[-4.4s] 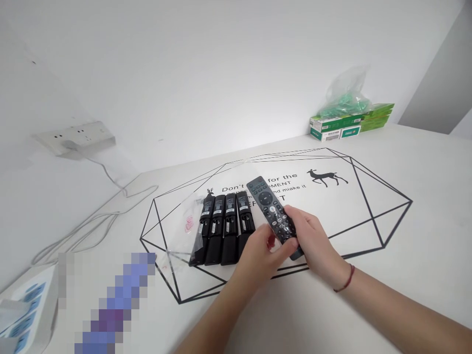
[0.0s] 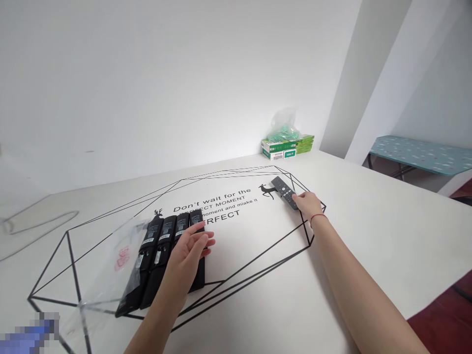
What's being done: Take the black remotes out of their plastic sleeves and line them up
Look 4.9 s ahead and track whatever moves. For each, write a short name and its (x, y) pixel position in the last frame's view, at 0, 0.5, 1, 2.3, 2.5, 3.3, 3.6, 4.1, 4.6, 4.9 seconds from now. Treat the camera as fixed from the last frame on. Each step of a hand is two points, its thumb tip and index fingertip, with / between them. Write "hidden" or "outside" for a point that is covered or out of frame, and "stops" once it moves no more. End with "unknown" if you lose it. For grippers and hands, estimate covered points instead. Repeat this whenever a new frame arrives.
black remote control: (196, 220) (196, 220) (196, 220) (217, 233) (217, 233) (211, 221) (223, 222) (227, 224) (225, 228) (224, 228)
black battery cover: (199, 274) (199, 274) (199, 274) (230, 275) (233, 271) (238, 237) (241, 236) (237, 240) (232, 245) (231, 245)
left hand: (206, 232)/(205, 226) (211, 235)/(212, 231) (160, 229)/(166, 226) (221, 240)/(210, 228) (223, 238)/(214, 232) (206, 221)/(221, 220) (220, 222)/(231, 219) (220, 221)/(239, 227) stops

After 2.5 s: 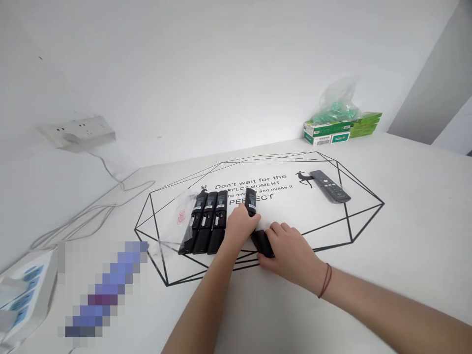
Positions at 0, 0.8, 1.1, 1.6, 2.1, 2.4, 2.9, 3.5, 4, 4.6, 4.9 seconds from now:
black remote control: (251, 208) (246, 197) (257, 200) (261, 202) (259, 205) (258, 206) (265, 205) (275, 207) (275, 208) stops
black battery cover: (263, 243) (270, 216) (273, 215) (268, 218) (264, 222) (263, 222) hidden hidden hidden hidden hidden
clear plastic sleeve: hidden hidden hidden hidden hidden hidden hidden hidden (184, 214) (209, 209) (238, 210)
left hand: (255, 215)/(247, 208) (241, 196)/(255, 198) (254, 199)/(264, 199) (254, 198)/(271, 207) (253, 198)/(270, 204) (251, 197)/(268, 206) (269, 207)/(258, 198) (274, 208)/(271, 201) (184, 216)/(174, 216) (206, 192)/(202, 186) (227, 195)/(222, 191)
right hand: (264, 252)/(268, 245) (270, 222)/(269, 212) (271, 222)/(274, 216) (267, 226)/(269, 216) (265, 235)/(261, 212) (266, 233)/(262, 210) (268, 225)/(263, 209) (266, 232)/(265, 209) (269, 230)/(272, 221) (268, 232)/(270, 218) (268, 233)/(269, 219)

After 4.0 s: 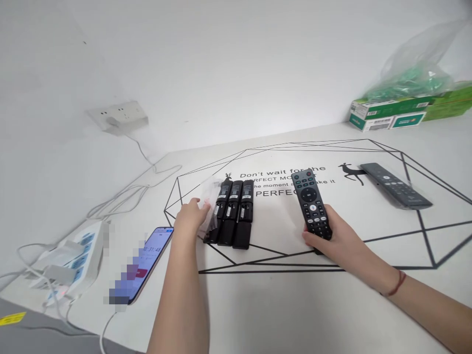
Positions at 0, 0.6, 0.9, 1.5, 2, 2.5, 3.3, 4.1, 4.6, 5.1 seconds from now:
black remote control: (312, 206) (308, 206) (308, 207) (319, 214) (322, 217) (321, 221) (320, 221) (321, 218) (304, 229) (293, 240)
clear plastic sleeve: (207, 202) (234, 200) (266, 204) (271, 203) (276, 203) (278, 206) (275, 197) (248, 191) (227, 193) (227, 190)
left hand: (207, 203)/(197, 202) (232, 180)/(227, 173) (256, 186)/(249, 181) (259, 183)/(247, 178) (273, 191)/(251, 175) (261, 183)/(235, 179) (249, 181)/(260, 172) (261, 187)/(226, 172) (225, 182)/(211, 178) (233, 180)/(209, 179)
right hand: (304, 232)/(309, 222) (304, 235)/(306, 218) (304, 235)/(305, 218) (298, 231)/(308, 221) (303, 231)/(310, 220) (303, 239)/(310, 228) (301, 234)/(309, 228) (302, 229)/(309, 229) (303, 240)/(300, 236) (295, 253)/(294, 248)

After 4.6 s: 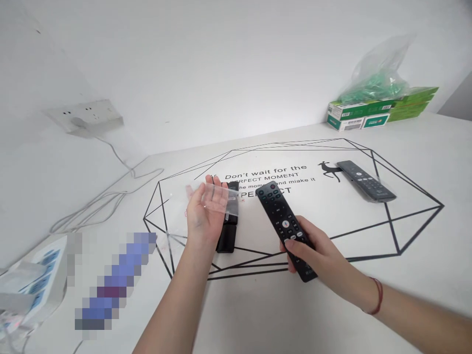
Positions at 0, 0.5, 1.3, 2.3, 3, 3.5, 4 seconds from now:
black remote control: (286, 228) (276, 239) (276, 224) (260, 206) (284, 188) (271, 207) (256, 204)
clear plastic sleeve: (210, 197) (209, 194) (230, 177) (257, 201) (284, 195) (273, 215) (262, 214)
left hand: (207, 185)/(193, 181) (214, 183)/(191, 182) (263, 197)/(258, 187) (262, 195)/(268, 196) (301, 225)/(301, 218) (273, 204)/(277, 198) (255, 195)/(261, 197)
right hand: (285, 239)/(283, 236) (278, 253)/(278, 248) (284, 243)/(282, 216) (277, 247)/(283, 223) (288, 237)/(281, 209) (281, 255)/(273, 219) (292, 247)/(276, 234)

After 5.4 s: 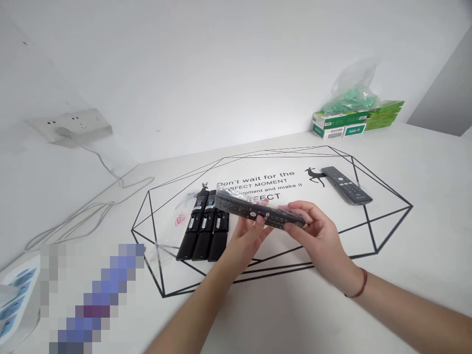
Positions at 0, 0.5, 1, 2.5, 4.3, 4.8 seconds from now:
black remote control: (260, 211) (260, 210) (300, 200) (333, 188) stops
clear plastic sleeve: (258, 209) (259, 207) (300, 200) (332, 188) stops
black remote control: (222, 216) (222, 216) (222, 216) (222, 216) (247, 213) (244, 217)
black battery cover: (218, 246) (218, 246) (218, 246) (218, 246) (278, 248) (280, 243)
left hand: (262, 215)/(263, 199) (262, 210)/(258, 202) (302, 201)/(296, 199) (193, 211)/(198, 209) (244, 207)/(251, 198) (234, 199)/(245, 200)
right hand: (285, 223)/(289, 209) (279, 223)/(282, 215) (288, 266)/(280, 253) (272, 258)/(265, 262) (282, 256)/(277, 249) (280, 251)/(274, 245)

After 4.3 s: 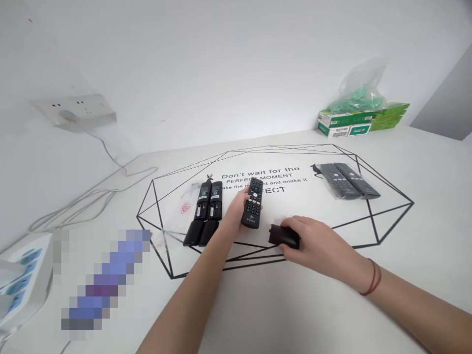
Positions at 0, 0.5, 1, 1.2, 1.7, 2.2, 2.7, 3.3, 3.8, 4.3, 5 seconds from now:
black remote control: (253, 203) (252, 205) (250, 202) (252, 202) (258, 206) (262, 209) (287, 216) (297, 220) stops
black battery cover: (284, 236) (287, 230) (286, 218) (282, 219) (281, 222) (283, 225) hidden hidden hidden hidden hidden
clear plastic sleeve: (184, 211) (184, 211) (184, 211) (184, 211) (184, 211) (184, 211) (184, 211) (182, 204) (180, 200) (169, 197) (178, 208)
left hand: (251, 197)/(257, 189) (244, 187)/(253, 189) (238, 189)/(242, 181) (238, 190)/(240, 181) (248, 195)/(250, 187) (264, 195)/(257, 191) (281, 206)/(291, 204) (213, 186)/(215, 180) (183, 202)/(179, 202) (173, 197)/(162, 194) (184, 204)/(164, 203)
right hand: (288, 242)/(283, 236) (287, 237)/(281, 232) (286, 226)/(281, 214) (284, 230)/(279, 213) (282, 230)/(275, 212) (278, 232)/(271, 213) (286, 240)/(277, 225) (291, 219)/(283, 224) (290, 221)/(283, 226) stops

